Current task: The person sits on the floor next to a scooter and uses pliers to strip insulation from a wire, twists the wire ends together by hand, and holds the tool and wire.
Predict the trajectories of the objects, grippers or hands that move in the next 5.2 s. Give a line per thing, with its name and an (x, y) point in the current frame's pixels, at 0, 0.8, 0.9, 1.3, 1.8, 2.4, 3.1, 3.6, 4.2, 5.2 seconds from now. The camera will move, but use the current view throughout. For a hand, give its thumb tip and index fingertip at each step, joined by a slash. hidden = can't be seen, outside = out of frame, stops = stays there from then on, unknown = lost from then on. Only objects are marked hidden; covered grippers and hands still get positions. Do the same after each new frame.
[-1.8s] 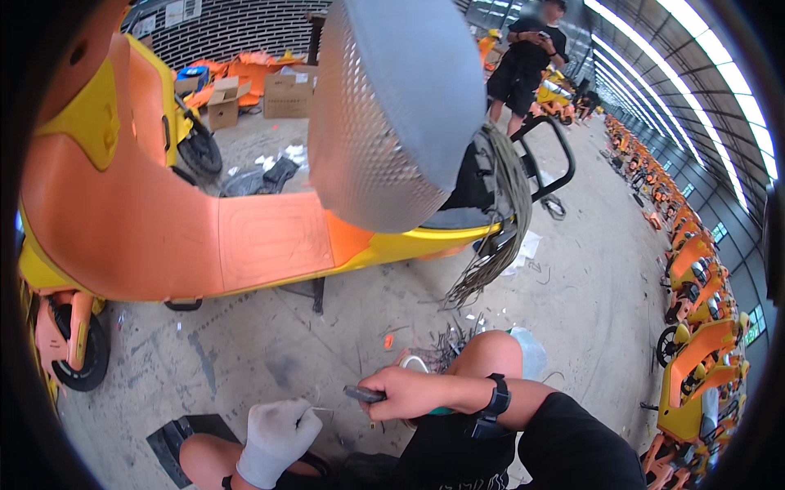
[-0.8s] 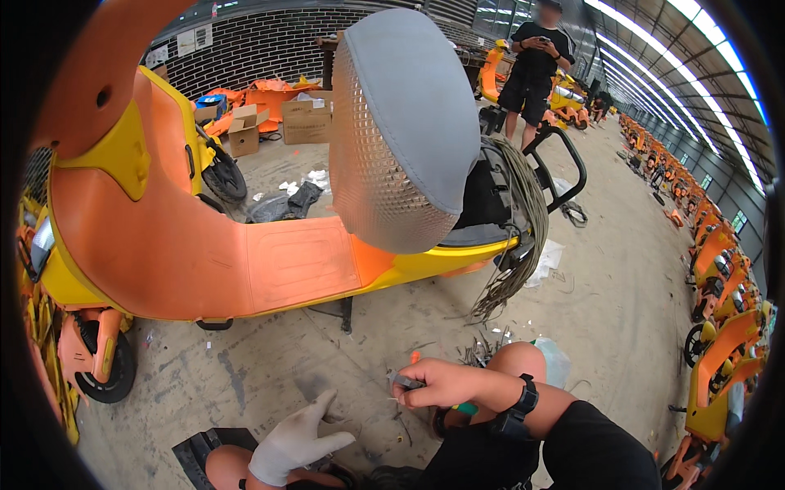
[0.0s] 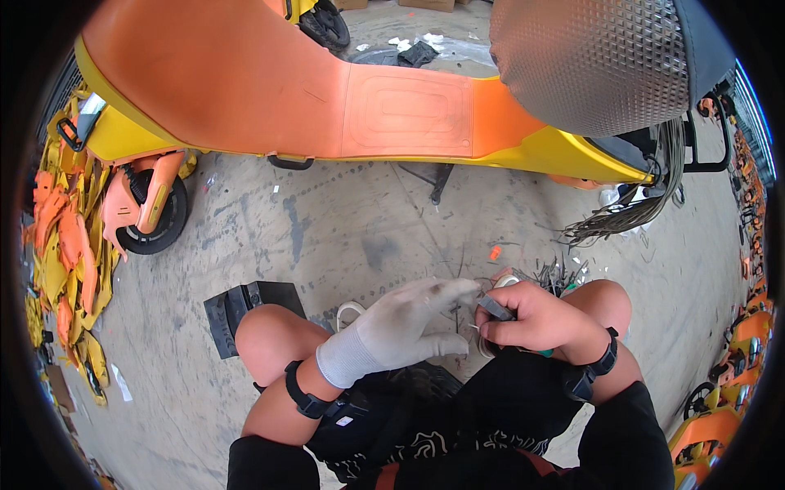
pliers with green and yellow handles: (500, 312) (541, 256) (538, 282) (485, 329) (495, 327) (500, 317) (476, 330) (484, 321) (490, 326) (527, 311)
thin wire: (473, 327) (445, 306) (446, 304) (454, 322) (464, 328) (481, 334) (452, 338) (443, 330) (455, 337) (369, 264)
left hand: (466, 342)/(466, 287) (441, 316)/(431, 318) (439, 316)/(429, 316) (449, 333)/(447, 327) (462, 343)/(452, 340) (458, 367)/(489, 353) (439, 340)/(431, 339) (444, 346)/(417, 339) (445, 341)/(409, 352) (316, 258)/(303, 303)
right hand: (485, 334)/(483, 332) (509, 264)/(514, 251) (502, 292)/(506, 268) (486, 334)/(465, 313) (488, 337)/(483, 320) (490, 326)/(487, 309) (466, 345)/(475, 336) (473, 336)/(477, 331) (475, 347)/(474, 343) (505, 331)/(505, 327)

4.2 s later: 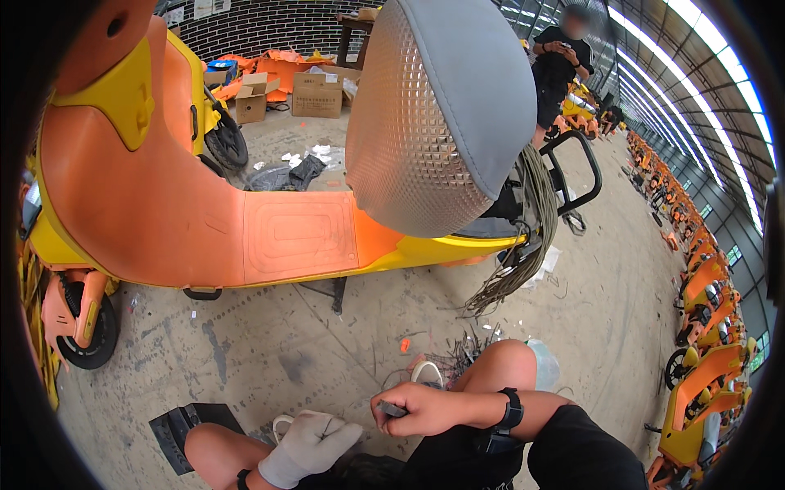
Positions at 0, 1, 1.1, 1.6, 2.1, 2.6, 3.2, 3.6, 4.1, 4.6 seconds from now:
pliers with green and yellow handles: (396, 410) (423, 391) (425, 383) (423, 372) (418, 379) (417, 377) (413, 381) stops
thin wire: (367, 426) (278, 380) (270, 375) (279, 343) (278, 345) (282, 346) (283, 347) (290, 349) (296, 344) (298, 342)
left hand: (358, 431)/(332, 445) (234, 380)/(233, 417) (236, 374)/(238, 407) (245, 359)/(247, 389) (245, 360)/(249, 391) (247, 358)/(251, 389) (249, 358)/(253, 389) (258, 363)/(256, 384) (254, 362)/(255, 387) (252, 359)/(258, 388)
right hand: (388, 430)/(386, 427) (408, 411)/(407, 408) (405, 396)/(404, 398) (389, 369)/(383, 371) (385, 383)/(378, 385) (384, 376)/(379, 383) (382, 388)/(372, 388) (385, 384)/(365, 380) (383, 389)/(372, 392) (381, 398)/(369, 399)

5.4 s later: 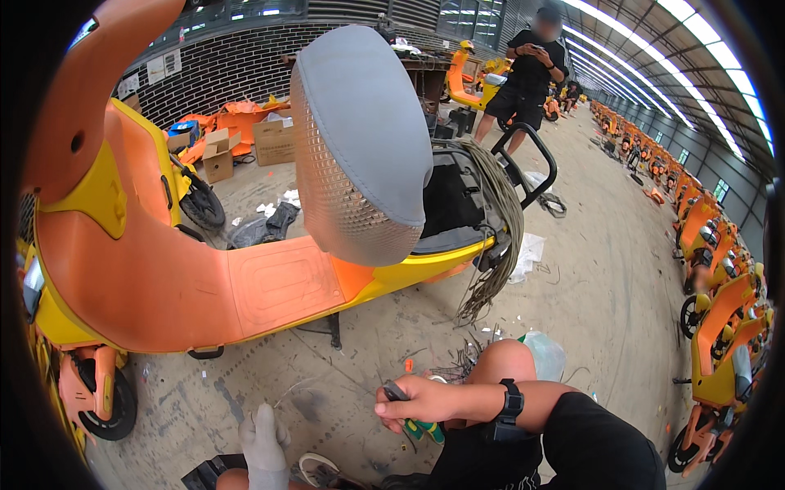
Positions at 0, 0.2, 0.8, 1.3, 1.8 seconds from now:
right hand: (377, 410)/(391, 422) (380, 412)/(393, 424) (381, 426)/(373, 425) (377, 420)/(385, 425) (380, 424)/(377, 429)

